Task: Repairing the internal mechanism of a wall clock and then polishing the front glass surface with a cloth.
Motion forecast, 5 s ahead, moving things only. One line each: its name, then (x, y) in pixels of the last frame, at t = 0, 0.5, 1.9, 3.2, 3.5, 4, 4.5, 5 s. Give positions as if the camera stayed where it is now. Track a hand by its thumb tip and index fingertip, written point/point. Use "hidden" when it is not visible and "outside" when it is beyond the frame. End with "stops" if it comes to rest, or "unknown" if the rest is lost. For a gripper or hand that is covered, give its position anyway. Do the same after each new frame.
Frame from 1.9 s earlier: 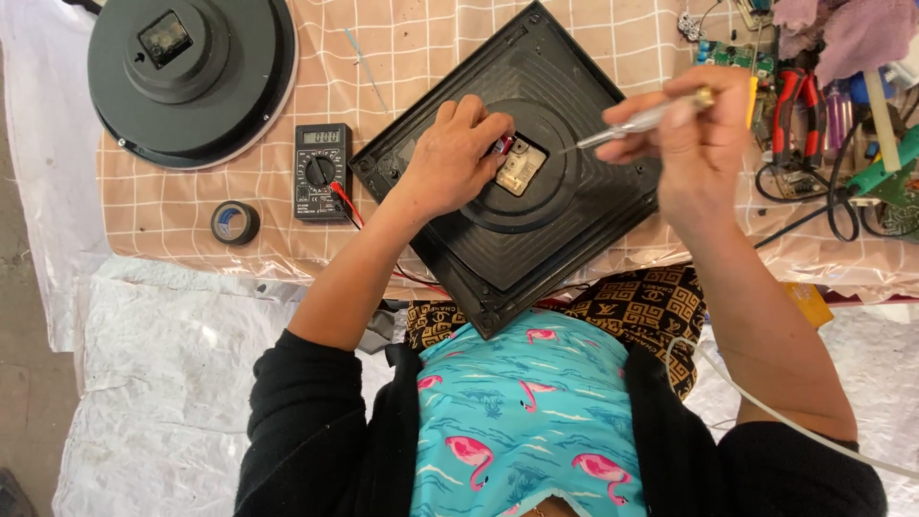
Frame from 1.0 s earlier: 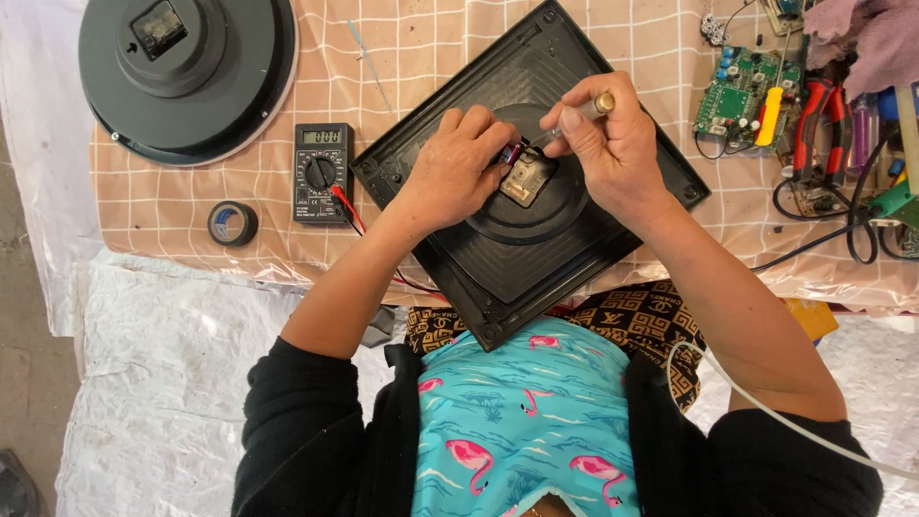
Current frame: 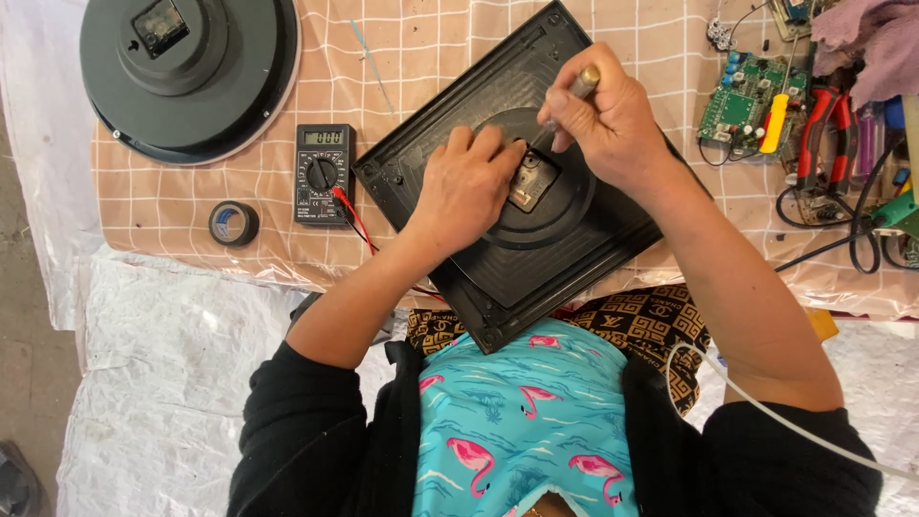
clear tester screwdriver with brass cap: (563, 106) (568, 106) (569, 150) (568, 151) (564, 152) (574, 149) (537, 133) (542, 116)
left hand: (508, 166)/(519, 142) (511, 176)/(518, 141) (499, 175)/(520, 153) (491, 180)/(514, 158) (488, 170)/(503, 164) (488, 167)/(503, 160) (505, 224)/(500, 163) (510, 241)/(503, 157)
right hand: (551, 90)/(559, 93) (562, 82)/(566, 90) (571, 141)/(577, 138) (563, 146)/(569, 141) (557, 147)/(565, 140) (578, 144)/(580, 137) (525, 125)/(532, 122) (524, 115)/(533, 117)

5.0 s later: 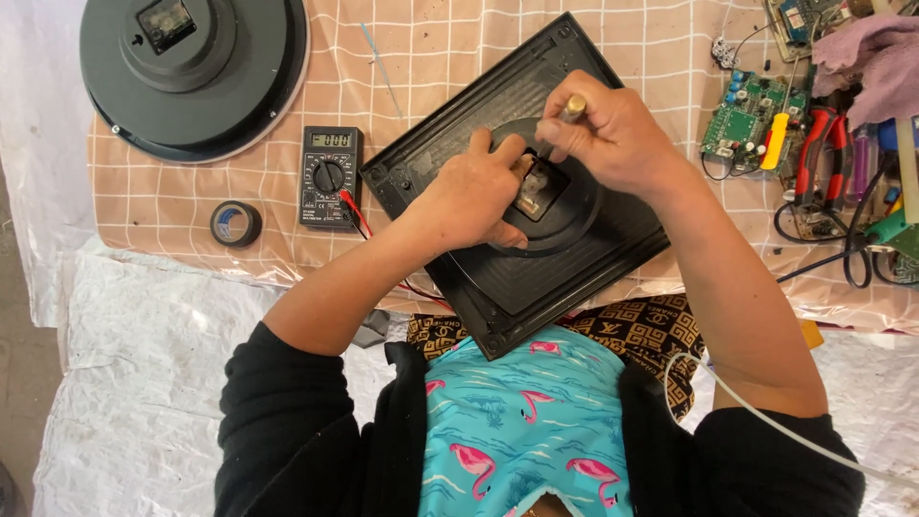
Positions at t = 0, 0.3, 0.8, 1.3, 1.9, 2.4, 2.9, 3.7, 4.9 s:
clear tester screwdriver with brass cap: (560, 129) (557, 125) (546, 127) (598, 130) (584, 160) (582, 169) (574, 172) (575, 174) (549, 158)
right hand: (542, 128)/(550, 130) (542, 121)/(550, 123) (533, 121)/(535, 130) (603, 102)/(601, 107) (585, 148)/(580, 146) (579, 159)/(579, 156) (567, 160)/(570, 159) (566, 162)/(566, 161) (527, 150)/(548, 157)

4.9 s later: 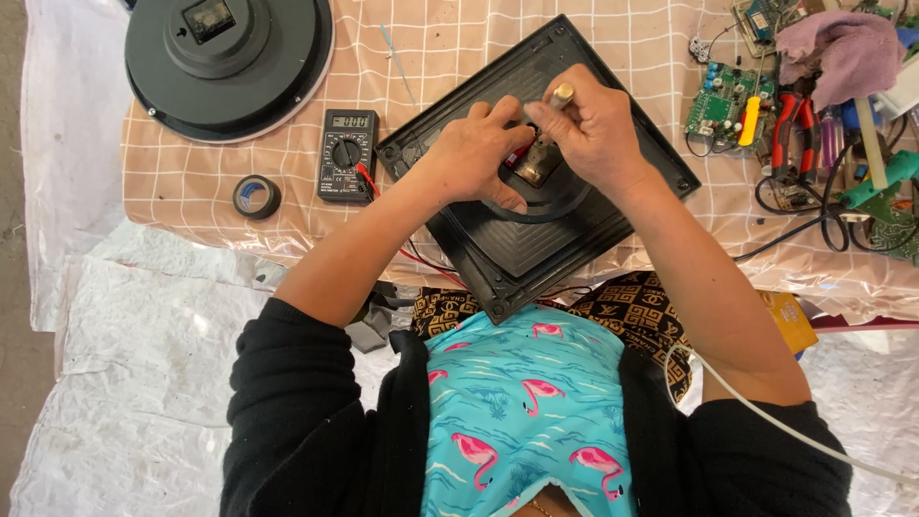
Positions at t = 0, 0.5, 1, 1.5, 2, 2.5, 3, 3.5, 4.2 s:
clear tester screwdriver with brass cap: (550, 112) (540, 112) (551, 97) (568, 130) (581, 155) (577, 158) (572, 153) (571, 152) (579, 145)
left hand: (522, 212)/(522, 143) (520, 209)/(527, 138) (521, 209)/(520, 139) (527, 208)/(514, 148) (527, 212)/(529, 128) (517, 216)/(524, 122) (512, 210)/(511, 143) (523, 239)/(524, 143) (518, 237)/(518, 142)
right hand: (531, 105)/(549, 112) (516, 112)/(541, 118) (531, 85)/(552, 96) (606, 22)/(616, 62) (554, 159)/(539, 129) (540, 163)/(534, 135) (539, 159)/(531, 135) stops

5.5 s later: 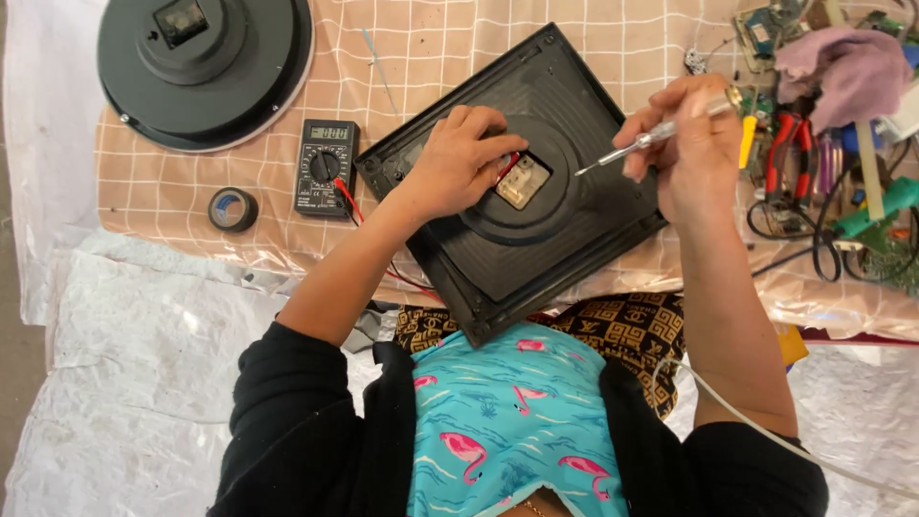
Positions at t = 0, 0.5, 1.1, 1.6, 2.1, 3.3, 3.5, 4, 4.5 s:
clear tester screwdriver with brass cap: (659, 134) (593, 88) (581, 114) (567, 121) (562, 121) (552, 117) (555, 116) (572, 109) (553, 113)
left hand: (498, 160)/(523, 144) (508, 168)/(519, 141) (512, 167)/(512, 147) (509, 163)/(515, 145) (508, 164)/(512, 146) (510, 162)/(510, 157) (512, 168)/(510, 151) (506, 163)/(502, 128) (511, 166)/(508, 120)
right hand: (695, 95)/(668, 104) (618, 61)/(585, 61) (613, 94)/(578, 108) (587, 107)/(561, 116) (577, 107)/(552, 122) (559, 109)/(538, 129) (562, 105)/(538, 129) (582, 99)/(555, 112) (552, 105)/(532, 124)

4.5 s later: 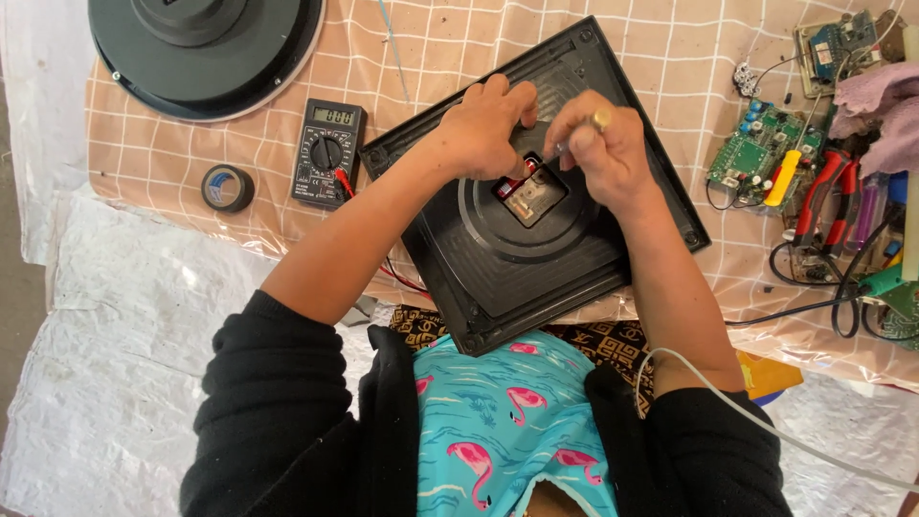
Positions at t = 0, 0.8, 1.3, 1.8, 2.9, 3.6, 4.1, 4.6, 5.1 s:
clear tester screwdriver with brass cap: (577, 138) (564, 132) (593, 141) (598, 153) (680, 156) outside outside (779, 296) (732, 267)
left hand: (525, 177)/(528, 126) (522, 174)/(526, 126) (527, 178)/(528, 126) (529, 178)/(525, 132) (531, 178)/(529, 117) (537, 165)/(527, 116) (538, 166)/(526, 116) (544, 160)/(524, 114) (514, 183)/(540, 152)
right hand: (577, 132)/(553, 144) (579, 118)/(551, 133) (624, 118)/(583, 120) (620, 129)/(580, 129) (685, 95)/(671, 102) (879, 226)/(843, 216) (865, 251)/(881, 228) (701, 265)/(713, 238) (717, 255)/(708, 236)

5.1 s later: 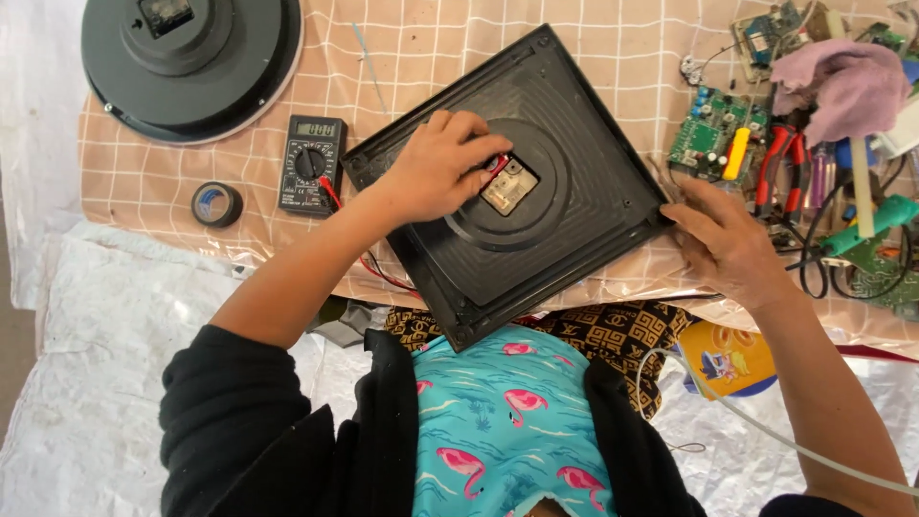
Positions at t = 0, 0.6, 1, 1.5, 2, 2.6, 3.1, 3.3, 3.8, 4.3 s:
square black wall clock: (508, 185) (508, 185) (508, 185) (509, 186) (502, 183) (524, 96) (508, 102) (512, 110) (513, 119) (514, 120)
red AA battery: (492, 171) (475, 112) stops
left hand: (485, 175)/(505, 144) (474, 189)/(479, 131) (429, 160)/(410, 103) (433, 110)/(425, 108) (424, 95)/(413, 117) (397, 94)/(390, 108) (400, 137)/(404, 132) (406, 144)/(408, 146) (414, 161)/(398, 144) (515, 161)/(495, 97)
right hand: (681, 229)/(668, 210) (663, 242)/(676, 206) (646, 280)/(637, 259) (616, 292)/(606, 280) (594, 297)/(588, 291) (637, 112)/(638, 87) (599, 106)/(605, 87) (599, 108)/(608, 85) (607, 119)/(630, 80) (597, 146)/(622, 92)

